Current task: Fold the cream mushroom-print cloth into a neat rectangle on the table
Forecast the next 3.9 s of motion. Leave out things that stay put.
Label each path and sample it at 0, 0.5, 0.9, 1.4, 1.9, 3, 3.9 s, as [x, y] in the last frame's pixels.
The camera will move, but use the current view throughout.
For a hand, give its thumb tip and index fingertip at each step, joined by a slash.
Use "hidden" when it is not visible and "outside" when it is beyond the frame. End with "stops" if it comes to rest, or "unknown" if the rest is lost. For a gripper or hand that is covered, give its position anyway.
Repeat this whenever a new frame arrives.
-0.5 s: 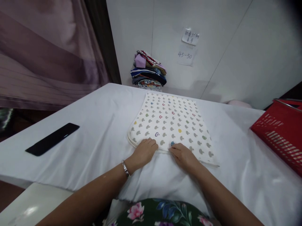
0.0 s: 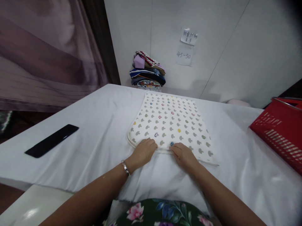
cream mushroom-print cloth: [171, 122] [171, 123] [171, 123] [171, 122] [171, 123] [171, 123] [165, 120]
left hand: [154, 148]/[155, 151] [157, 153]/[156, 152] [156, 149]/[156, 151] [156, 149]/[157, 149] [156, 147]/[156, 149] [154, 150]/[155, 153] [157, 150]/[163, 150]
right hand: [174, 151]/[169, 149] [173, 154]/[168, 154] [174, 154]/[168, 152] [173, 150]/[168, 149] [173, 150]/[170, 151] [175, 154]/[171, 156] [211, 159]/[204, 150]

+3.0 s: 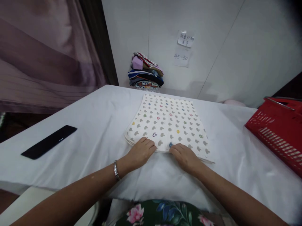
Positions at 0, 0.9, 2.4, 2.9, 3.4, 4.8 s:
cream mushroom-print cloth: [169, 122] [163, 120] [169, 125] [170, 128] [170, 128] [165, 123]
left hand: [153, 150]/[154, 152] [156, 150]/[162, 149] [155, 150]/[160, 145] [143, 152]/[150, 152] [136, 149]/[144, 139] [128, 140]/[128, 140]
right hand: [173, 153]/[170, 155] [208, 157]/[202, 148] unknown

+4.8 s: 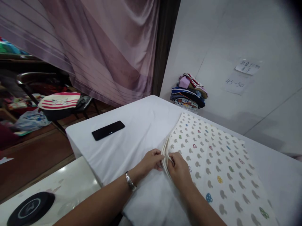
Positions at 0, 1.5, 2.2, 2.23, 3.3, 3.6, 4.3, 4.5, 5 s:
left hand: [165, 158]/[163, 157] [166, 153]/[163, 156] [164, 155]/[162, 157] [164, 154]/[162, 156] [164, 155]/[163, 158] [163, 157]/[162, 159] [162, 156]/[161, 159] [163, 154]/[161, 159] [160, 155]/[157, 159]
right hand: [170, 160]/[167, 159] [164, 161]/[162, 161] [167, 160]/[164, 161] [167, 160]/[163, 161] [172, 157]/[169, 159] [166, 161]/[163, 163] [167, 161]/[164, 163] [165, 161]/[162, 164] [163, 166]/[158, 165]

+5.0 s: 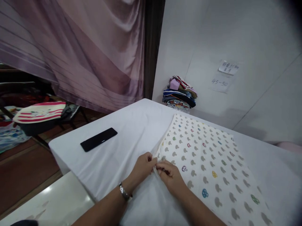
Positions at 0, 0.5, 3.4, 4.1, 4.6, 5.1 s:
cream mushroom-print cloth: [208, 158] [205, 155] [205, 161] [235, 195] [256, 118] [214, 132]
left hand: [156, 159]/[153, 163] [153, 158]/[150, 163] [163, 142]/[169, 133] [150, 109]/[153, 104] [199, 47]/[198, 49] [174, 122]/[171, 122]
right hand: [160, 169]/[154, 170] [164, 185]/[162, 163] unknown

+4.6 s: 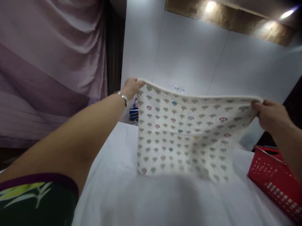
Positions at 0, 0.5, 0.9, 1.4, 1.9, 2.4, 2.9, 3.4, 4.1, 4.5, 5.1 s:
cream mushroom-print cloth: [189, 133] [168, 148] [165, 163] [167, 167] [167, 168] [167, 168] [167, 166] [167, 166] [167, 168] [167, 168] [162, 167]
left hand: [144, 84]/[143, 85] [132, 147]/[130, 147] [117, 177]/[115, 180] [113, 196]/[122, 188] [152, 196]/[157, 199] [155, 198]/[160, 195] [154, 198]/[158, 197] [160, 202]/[160, 201] [160, 198]/[162, 202] [163, 206]/[163, 206] [163, 204]/[164, 206]
right hand: [250, 105]/[247, 105] [216, 168]/[216, 168] [220, 203]/[214, 198] [222, 217]/[215, 207] [212, 215]/[201, 206] [198, 210]/[189, 202] [181, 204]/[175, 199] [180, 205]/[177, 204] [178, 208]/[175, 203] stops

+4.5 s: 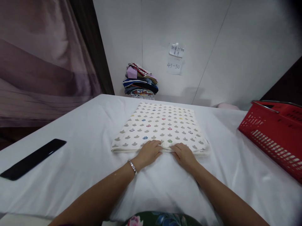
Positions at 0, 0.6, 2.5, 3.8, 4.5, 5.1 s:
cream mushroom-print cloth: [163, 127] [159, 127] [160, 127] [164, 133] stops
left hand: [161, 152]/[161, 152] [161, 151]/[162, 152] [141, 145]/[147, 145] [138, 112]/[139, 114] [143, 115]/[143, 115] [156, 115]/[153, 116]
right hand: [173, 151]/[171, 149] [173, 152]/[171, 150] [196, 155]/[189, 151] [194, 120]/[191, 122] [186, 119]/[185, 120] [196, 120]/[196, 123]

